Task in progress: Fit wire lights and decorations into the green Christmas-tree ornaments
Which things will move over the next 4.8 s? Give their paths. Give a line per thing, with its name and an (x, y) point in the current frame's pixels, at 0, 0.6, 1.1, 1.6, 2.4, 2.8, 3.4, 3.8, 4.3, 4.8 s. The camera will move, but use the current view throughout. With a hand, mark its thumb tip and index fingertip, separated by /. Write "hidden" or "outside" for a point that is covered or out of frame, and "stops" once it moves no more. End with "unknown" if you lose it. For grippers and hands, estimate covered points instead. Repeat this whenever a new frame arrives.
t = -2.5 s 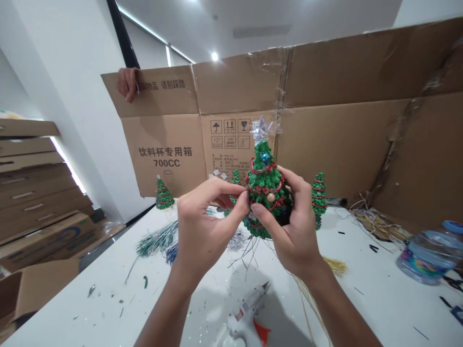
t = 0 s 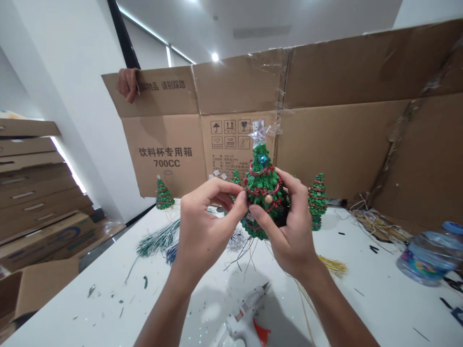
green Christmas-tree ornament with clear star: (263, 190) (264, 191) (273, 189) (271, 190) (276, 188) (275, 188) (271, 191) (274, 189) (266, 192) (252, 192)
left hand: (246, 194)/(247, 198) (242, 189)/(241, 195) (151, 164)/(153, 190) (223, 182)/(228, 184) (256, 200)/(266, 190) (256, 200)/(267, 191) (257, 199)/(259, 194) (262, 199)/(259, 190) (270, 199)/(258, 177) (246, 186)/(245, 177)
right hand: (253, 207)/(275, 170) (257, 203)/(277, 173) (278, 192)/(285, 170) (270, 197)/(282, 170) (271, 198)/(288, 168) (270, 199)/(286, 169) (267, 199)/(282, 168) (272, 192)/(285, 169) (280, 190)/(279, 173) (260, 205)/(264, 170)

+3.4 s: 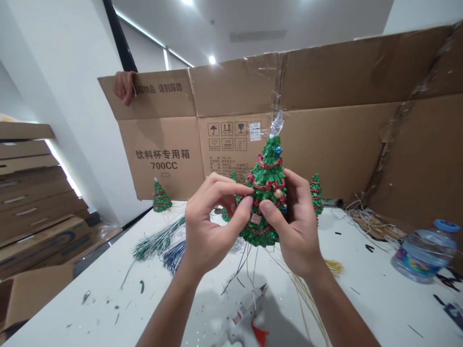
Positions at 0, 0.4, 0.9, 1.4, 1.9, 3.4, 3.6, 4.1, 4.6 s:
green Christmas-tree ornament with clear star: (266, 193) (269, 191) (262, 194) (248, 194) (242, 196) (167, 174) (170, 176) (178, 176) (185, 179)
left hand: (252, 201)/(254, 196) (257, 201)/(254, 192) (265, 201)/(254, 179) (241, 188)/(241, 179) (227, 185)/(237, 182) (153, 174)/(177, 168) (152, 167)/(173, 165) (162, 168)/(177, 167) (167, 166)/(184, 165)
right hand: (262, 201)/(276, 171) (267, 194)/(280, 171) (275, 192)/(274, 175) (256, 207)/(259, 172) (238, 216)/(258, 169) (283, 228)/(285, 228) (281, 245)/(281, 240) (278, 253)/(279, 248) (278, 219)/(279, 220)

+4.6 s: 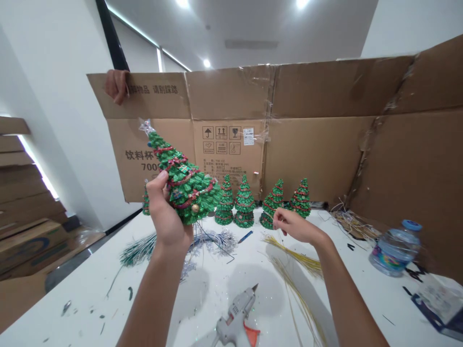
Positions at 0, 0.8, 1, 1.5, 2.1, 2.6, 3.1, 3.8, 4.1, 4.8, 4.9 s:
green Christmas-tree ornament with clear star: (183, 182) (235, 209) (243, 213) (246, 216) (249, 221) (248, 218) (249, 221) (240, 200) (242, 200) stops
yellow wire light: (284, 241) (290, 195) (287, 192) (292, 182) (305, 177) (327, 180) (323, 199) (347, 215) (329, 223) (323, 235) (330, 230)
left hand: (166, 169)/(182, 168) (227, 182)/(242, 181) (233, 187)/(250, 185) (238, 191)/(255, 185) (241, 191)/(262, 190) (241, 192)/(260, 191) (247, 195)/(255, 208) (247, 200)/(240, 194) (252, 202)/(244, 193) (253, 204)/(245, 194) (254, 206)/(246, 195)
right hand: (269, 221)/(270, 222) (278, 190)/(275, 193) (275, 195)/(273, 191) (279, 190)/(276, 184) (273, 191)/(273, 193) (274, 191)/(274, 190) (263, 197)/(264, 196) (286, 199)/(284, 195) (278, 202)/(277, 199) (271, 208)/(269, 204) (270, 206)/(269, 203)

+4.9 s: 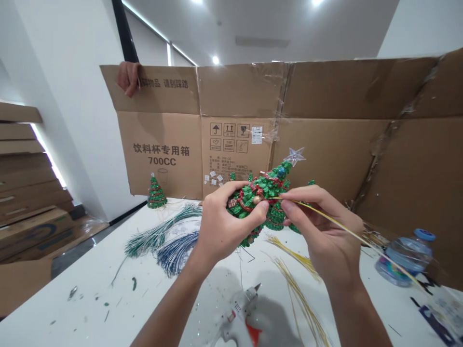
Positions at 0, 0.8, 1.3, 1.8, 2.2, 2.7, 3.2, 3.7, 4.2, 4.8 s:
yellow wire light: (351, 232) (351, 222) (344, 225) (357, 219) (353, 209) (355, 212) (344, 237) (314, 244) (337, 209) (344, 207)
right hand: (284, 205)/(284, 202) (288, 203)/(291, 196) (287, 202)/(288, 199) (285, 198)/(287, 203) (286, 200)/(287, 201) (284, 204)/(282, 200) (276, 209)/(278, 208) (270, 211)/(268, 205) (278, 204)/(275, 201) (285, 200)/(284, 192)

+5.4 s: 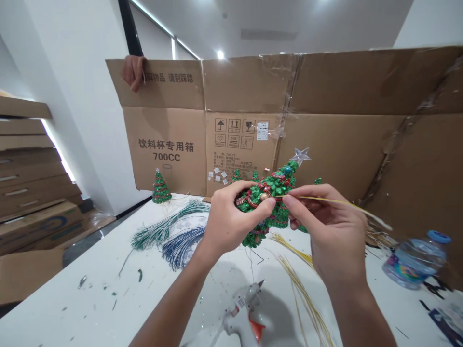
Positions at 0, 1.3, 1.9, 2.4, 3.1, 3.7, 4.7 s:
yellow wire light: (339, 202) (315, 202) (319, 194) (311, 201) (298, 198) (287, 198) (275, 199)
right hand: (286, 197)/(291, 196) (284, 202)/(287, 202) (286, 196)/(288, 196) (285, 198)/(293, 198) (285, 197)/(294, 198) (286, 200)/(282, 198) (275, 203)/(276, 202)

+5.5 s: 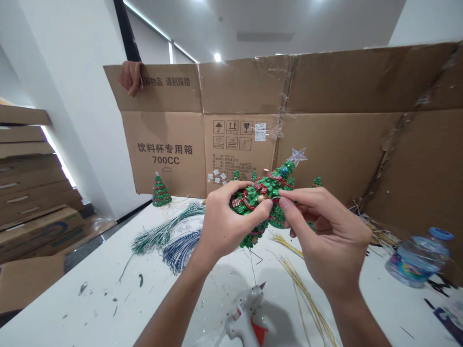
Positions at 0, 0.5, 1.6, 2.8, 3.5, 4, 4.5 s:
left hand: (272, 202)/(262, 193) (272, 203)/(261, 194) (269, 201)/(258, 192) (265, 202)/(255, 189) stops
right hand: (285, 204)/(280, 198) (289, 201)/(290, 199) (284, 201)/(283, 205) (284, 201)/(281, 202) stops

